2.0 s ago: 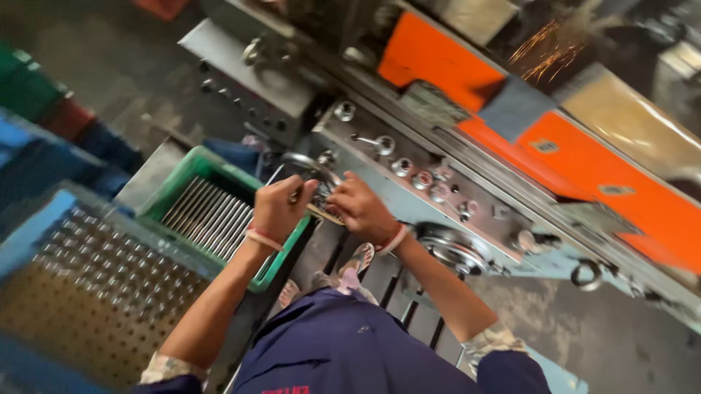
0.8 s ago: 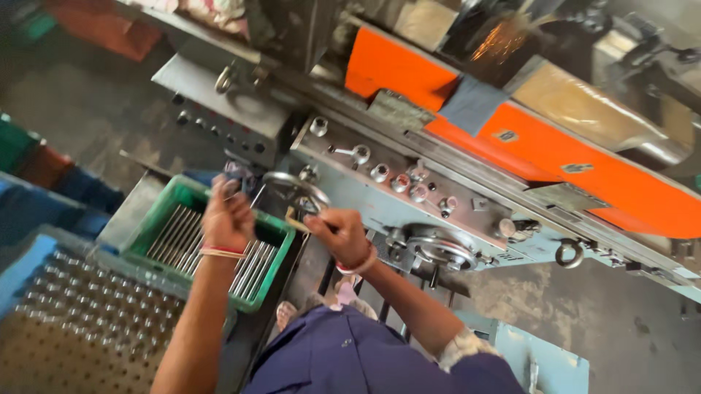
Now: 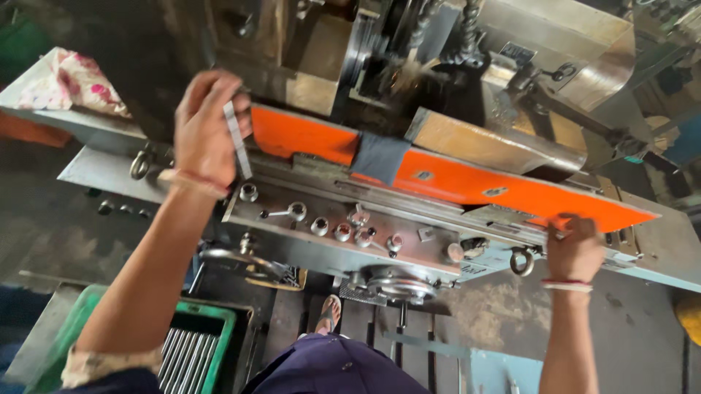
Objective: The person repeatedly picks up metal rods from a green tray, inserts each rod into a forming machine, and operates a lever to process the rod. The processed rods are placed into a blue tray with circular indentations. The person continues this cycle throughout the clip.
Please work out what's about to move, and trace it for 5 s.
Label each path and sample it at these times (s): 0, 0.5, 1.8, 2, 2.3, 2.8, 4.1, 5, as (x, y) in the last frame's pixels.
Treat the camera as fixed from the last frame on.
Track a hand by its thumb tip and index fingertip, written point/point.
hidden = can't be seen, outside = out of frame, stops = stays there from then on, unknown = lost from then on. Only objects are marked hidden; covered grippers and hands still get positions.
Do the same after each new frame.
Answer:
shiny metal rod: (238, 140) (396, 106) hidden hidden hidden (414, 122) (416, 105) (417, 107)
shiny metal rod: hidden hidden hidden hidden hidden (409, 75) (414, 84) (407, 89)
long dark metal lever: (597, 129) (588, 117) (587, 119) (589, 121) (588, 122) (589, 127) (589, 137) (594, 137)
left hand: (228, 84)/(229, 84) (405, 61)/(404, 63) (412, 116)/(409, 120) (414, 123)/(412, 125) (415, 119)/(412, 122) (417, 84)/(417, 91) (401, 65)/(411, 74) (393, 89)/(398, 86)
right hand: (551, 226)/(558, 223) (647, 144)/(650, 172) (651, 149)/(656, 184) (654, 151)/(657, 183) (653, 146)/(658, 181) (655, 149)/(660, 186) (664, 168)/(665, 197) (666, 163)/(664, 187)

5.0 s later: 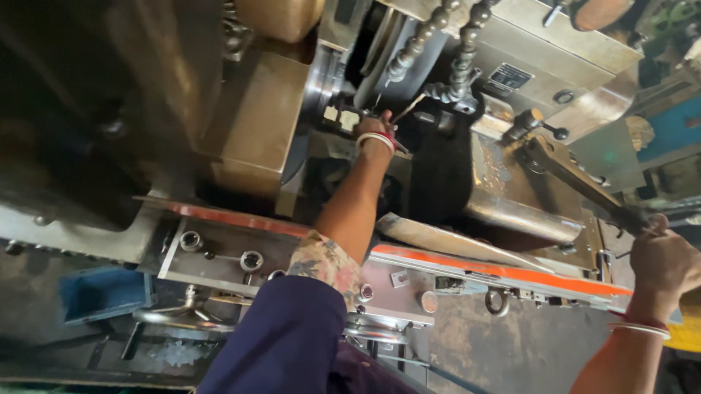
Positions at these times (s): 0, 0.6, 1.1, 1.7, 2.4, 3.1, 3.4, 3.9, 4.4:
shiny metal rod: (394, 142) (386, 109) (392, 108) (391, 108) (391, 108) hidden hidden hidden hidden
shiny metal rod: (386, 112) (380, 116) (384, 115) (383, 126) (157, 191) (20, 373) outside outside outside
small hex key: hidden hidden hidden hidden hidden (55, 350) (48, 386) outside hidden
left hand: (369, 109)/(375, 106) (367, 90)/(363, 89) (364, 93)/(367, 93) (367, 93)/(378, 93) (176, 200)/(166, 185) (4, 354)/(20, 363) (23, 375)/(35, 391) outside outside
right hand: (661, 224)/(653, 245) (666, 223)/(653, 241) (665, 224)/(655, 245) (642, 244)/(662, 240) (219, 269)/(213, 242) (59, 335)/(78, 354) outside/(50, 390) outside outside

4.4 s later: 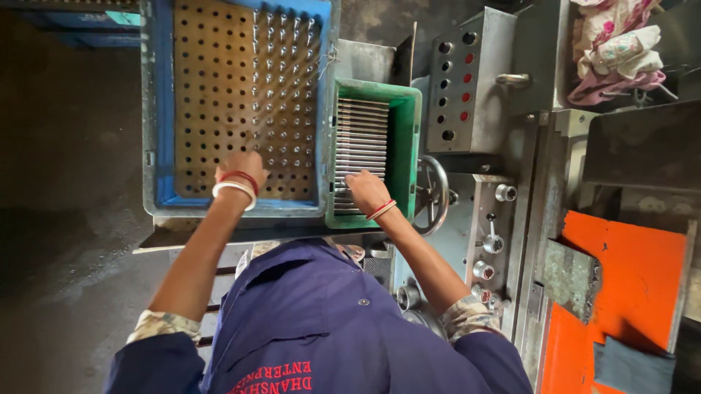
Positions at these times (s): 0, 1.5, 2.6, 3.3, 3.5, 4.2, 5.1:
shiny metal rod: (356, 181) (403, 150) (423, 178) (373, 204) (372, 203) (314, 162) (681, 351)
left hand: (266, 170)/(254, 168) (422, 156)/(418, 149) (444, 186)/(435, 194) (407, 174)/(407, 165) (406, 172)/(406, 164) (342, 124)/(343, 124) outside
right hand: (350, 186)/(350, 186) (399, 212)/(406, 219) (423, 222)/(427, 245) outside outside (401, 337)/(406, 346) outside

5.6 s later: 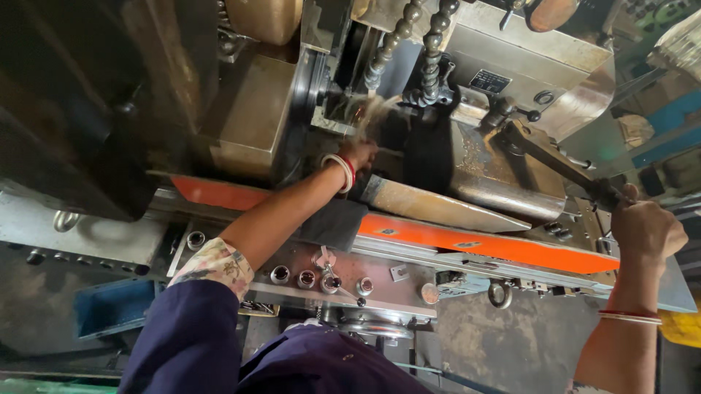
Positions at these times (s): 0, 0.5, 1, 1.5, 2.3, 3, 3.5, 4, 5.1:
shiny metal rod: hidden hidden hidden (388, 105) (386, 108) (384, 109) (381, 109) hidden (367, 115)
shiny metal rod: hidden hidden hidden (384, 142) (386, 141) (384, 136) (379, 138) (384, 137) (383, 105)
long dark metal lever: (563, 166) (562, 161) (564, 161) (568, 167) (569, 171) (571, 174) (565, 172) (573, 168) (579, 173)
left hand: (380, 145)/(378, 145) (385, 160)/(385, 157) (378, 149)/(377, 146) (386, 83)/(389, 96) (377, 91)/(383, 105) (364, 85)/(378, 99) (356, 87)/(363, 98) (366, 100)/(370, 106) (358, 92)/(356, 91)
right hand: (630, 184)/(637, 218) (631, 183)/(637, 218) (633, 183)/(638, 219) (637, 189)/(640, 224) (641, 198)/(642, 230) (646, 208)/(647, 235) (640, 214)/(638, 238) (651, 195)/(642, 219) (653, 193)/(649, 220)

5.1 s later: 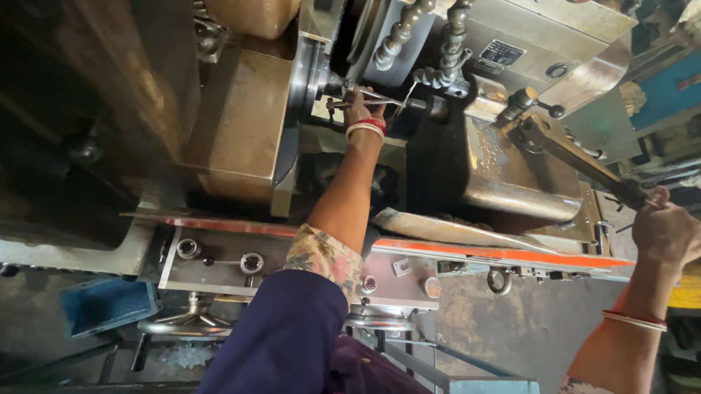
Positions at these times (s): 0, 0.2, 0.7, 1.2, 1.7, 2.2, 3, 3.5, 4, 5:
shiny metal rod: (364, 103) (364, 102) (359, 104) (257, 208) (101, 366) (125, 371) (59, 393) outside outside outside
left hand: (353, 77)/(350, 75) (352, 78)/(351, 74) (346, 80)/(353, 79) (250, 152)/(259, 150) (86, 349)/(98, 341) (105, 346)/(110, 343) (73, 384)/(61, 390) outside outside outside
right hand: (661, 188)/(653, 213) (647, 210)/(646, 235) (622, 297)/(592, 281) (377, 345)/(382, 346) (376, 326)/(387, 329) (382, 328)/(392, 325) (231, 267)/(226, 233) (105, 390)/outside outside outside

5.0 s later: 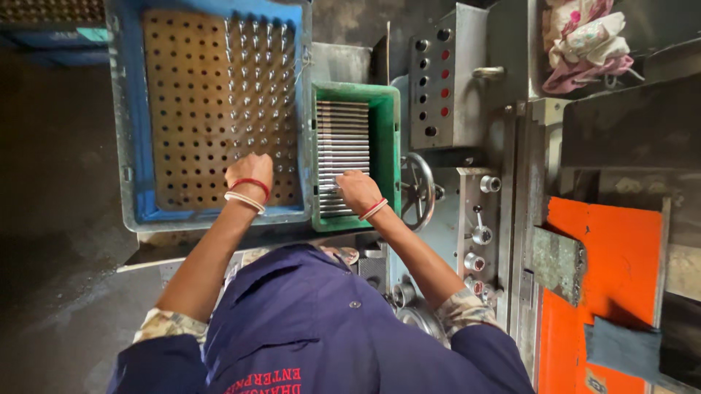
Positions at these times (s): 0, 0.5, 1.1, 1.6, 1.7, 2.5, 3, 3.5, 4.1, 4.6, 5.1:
shiny metal rod: (343, 180) (305, 167) (368, 179) (398, 182) (396, 183) (420, 182) (314, 164) (621, 238) (637, 325) (586, 310) hidden
small hex key: hidden (332, 161) (383, 193) (429, 222) (430, 224) (419, 217) (394, 356) hidden hidden hidden hidden
left hand: (264, 169)/(261, 172) (290, 156)/(279, 165) (362, 142)/(367, 151) (422, 192)/(406, 197) (421, 192)/(405, 204) (442, 193)/(431, 200) (336, 124)/(337, 126) outside/(696, 228) outside (637, 328)/(632, 326) (625, 331)/(621, 330)
right hand: (337, 186)/(340, 185) (329, 180)/(333, 168) (376, 204)/(383, 206) (417, 239)/(420, 233) (416, 239)/(422, 232) (422, 231)/(411, 253) (376, 347)/(376, 361) outside outside outside outside

